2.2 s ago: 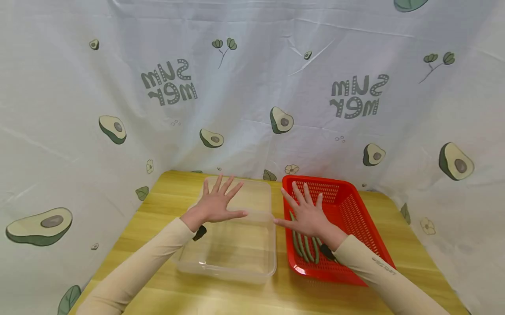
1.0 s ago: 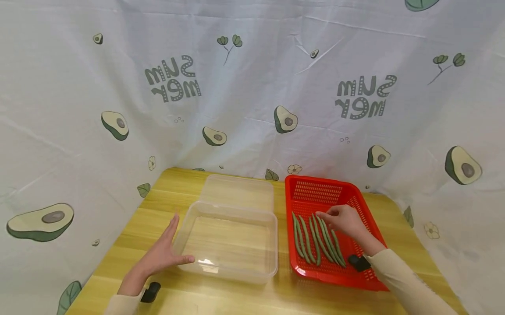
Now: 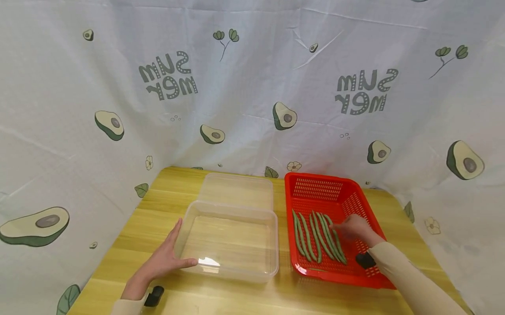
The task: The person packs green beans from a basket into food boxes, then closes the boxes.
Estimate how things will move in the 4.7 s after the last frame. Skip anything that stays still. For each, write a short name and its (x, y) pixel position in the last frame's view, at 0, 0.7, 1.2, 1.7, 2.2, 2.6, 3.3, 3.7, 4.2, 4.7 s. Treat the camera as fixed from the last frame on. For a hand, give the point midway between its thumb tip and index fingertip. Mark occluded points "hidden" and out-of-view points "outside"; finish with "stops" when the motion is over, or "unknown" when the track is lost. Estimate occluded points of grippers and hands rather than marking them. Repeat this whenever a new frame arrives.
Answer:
green bean: (335, 234) (335, 234) (337, 234) (337, 231) (330, 220) (312, 207) (269, 206) (245, 214) (219, 225) (206, 233)
right hand: (350, 233) (350, 239) (350, 240) (351, 236) (342, 226) (320, 208) (276, 208) (252, 214) (226, 227) (214, 236)

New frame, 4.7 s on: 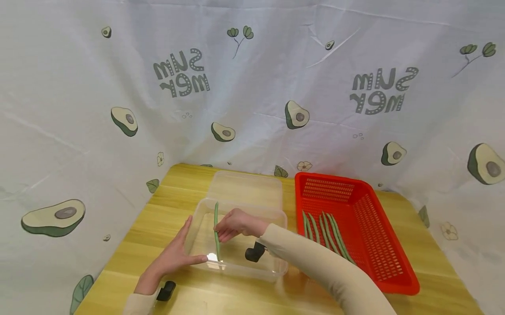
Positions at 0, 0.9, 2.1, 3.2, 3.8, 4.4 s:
right hand: (223, 234) (222, 238) (224, 238) (307, 195) (343, 215) (350, 234)

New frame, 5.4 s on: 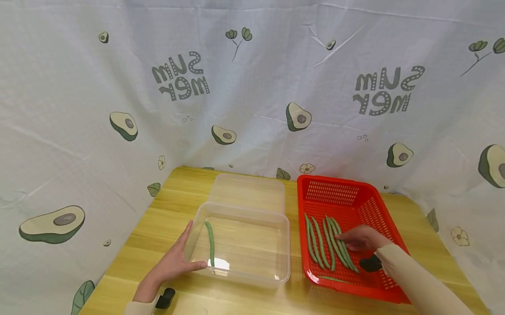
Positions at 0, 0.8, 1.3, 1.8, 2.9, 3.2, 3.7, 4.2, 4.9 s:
green bean: (342, 242) (340, 230) (330, 219) (307, 209) (243, 219) (234, 227) (226, 237) (224, 241) (224, 245)
right hand: (349, 242) (347, 225) (337, 210) (313, 202) (250, 215) (240, 222) (232, 233) (231, 237) (231, 244)

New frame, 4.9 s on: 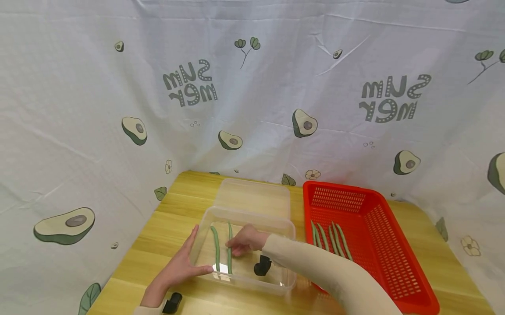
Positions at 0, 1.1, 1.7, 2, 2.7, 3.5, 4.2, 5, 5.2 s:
right hand: (237, 249) (239, 250) (257, 226) (284, 207) (341, 212) (356, 240) (354, 246) (353, 251) (352, 251)

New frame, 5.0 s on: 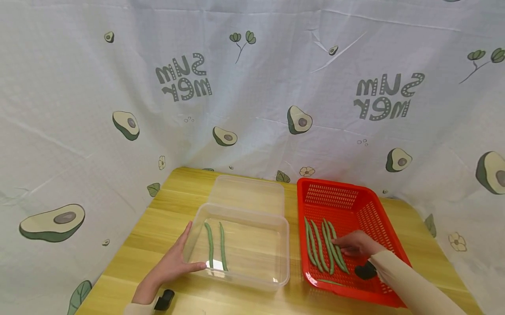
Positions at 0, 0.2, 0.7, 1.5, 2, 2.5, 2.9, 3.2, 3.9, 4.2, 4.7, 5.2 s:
green bean: (337, 245) (337, 245) (336, 243) (330, 231) (313, 220) (284, 215) (265, 220) (251, 225) (235, 239) (234, 242) (233, 245) (234, 247)
right hand: (346, 247) (345, 247) (346, 244) (340, 227) (320, 216) (292, 214) (272, 218) (259, 224) (243, 237) (241, 241) (240, 245) (241, 246)

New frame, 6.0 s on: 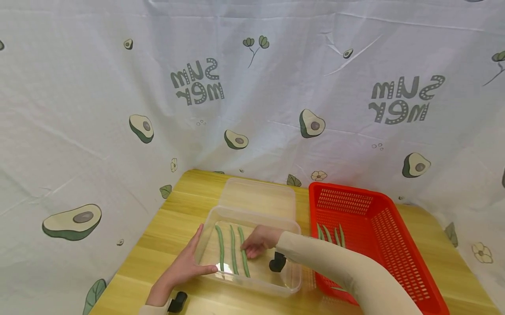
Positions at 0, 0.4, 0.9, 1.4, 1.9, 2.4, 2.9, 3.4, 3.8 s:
right hand: (251, 253) (256, 246) (282, 217) (321, 207) (354, 222) (363, 238) (362, 250) (357, 250) (352, 251)

